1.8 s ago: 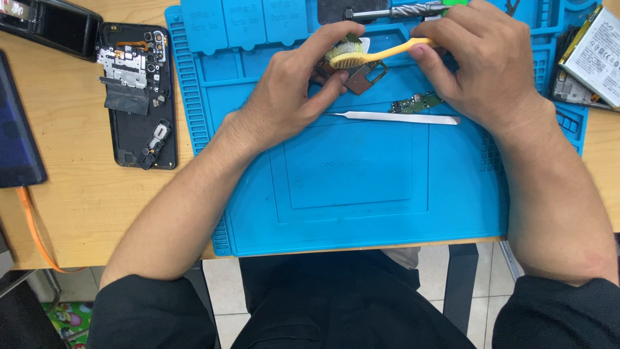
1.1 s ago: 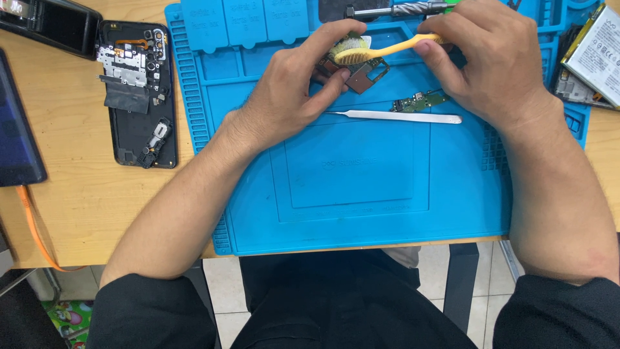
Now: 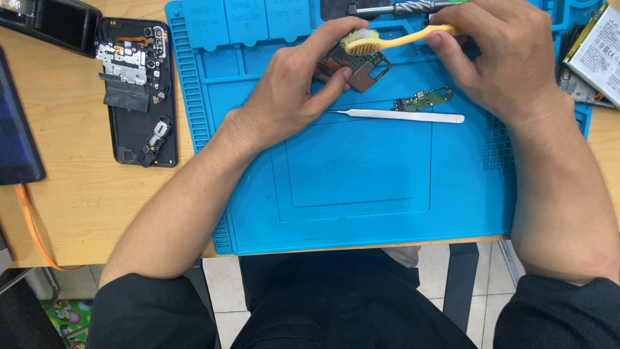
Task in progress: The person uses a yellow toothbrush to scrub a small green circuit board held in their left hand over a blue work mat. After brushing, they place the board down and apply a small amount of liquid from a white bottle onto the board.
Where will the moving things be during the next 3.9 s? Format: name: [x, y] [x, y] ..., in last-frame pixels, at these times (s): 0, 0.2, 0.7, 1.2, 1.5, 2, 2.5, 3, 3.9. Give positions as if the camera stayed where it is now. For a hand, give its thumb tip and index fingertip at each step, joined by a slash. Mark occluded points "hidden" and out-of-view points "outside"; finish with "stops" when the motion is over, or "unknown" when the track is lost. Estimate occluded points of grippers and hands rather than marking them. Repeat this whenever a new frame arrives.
yellow toothbrush: [423, 34] [422, 35] [421, 36] [416, 40] [413, 41] stops
right hand: [427, 36]/[438, 21] [426, 37]/[436, 24] [425, 39]/[435, 25] [419, 44]/[431, 30] stops

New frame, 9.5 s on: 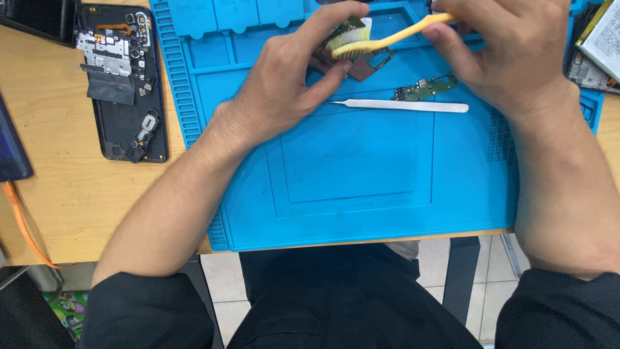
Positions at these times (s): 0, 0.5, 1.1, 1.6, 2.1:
yellow toothbrush: [420, 25] [417, 19] [411, 9] [395, 5] [391, 5]
green circuit board with copper-colored shields: [352, 49] [348, 37] [325, 12] [318, 10] [311, 8]
left hand: [348, 63]/[361, 11] [346, 56]/[349, 3] [325, 30]/outside [302, 5]/outside [321, 20]/outside

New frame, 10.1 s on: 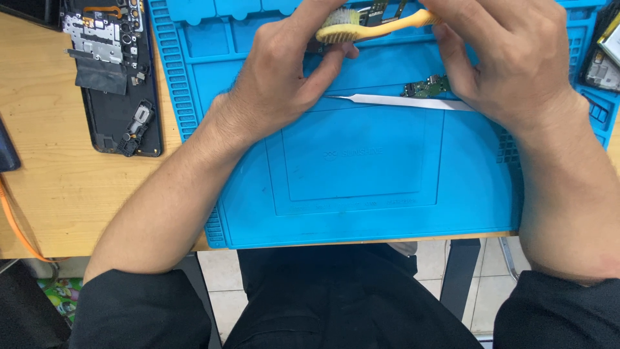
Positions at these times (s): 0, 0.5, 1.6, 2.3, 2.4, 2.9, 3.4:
yellow toothbrush: [411, 20] [403, 24] [399, 28] stops
right hand: [438, 17]/outside [428, 27]/[409, 1] [428, 27]/[401, 1] [427, 27]/[399, 3] [427, 28]/[401, 4] stops

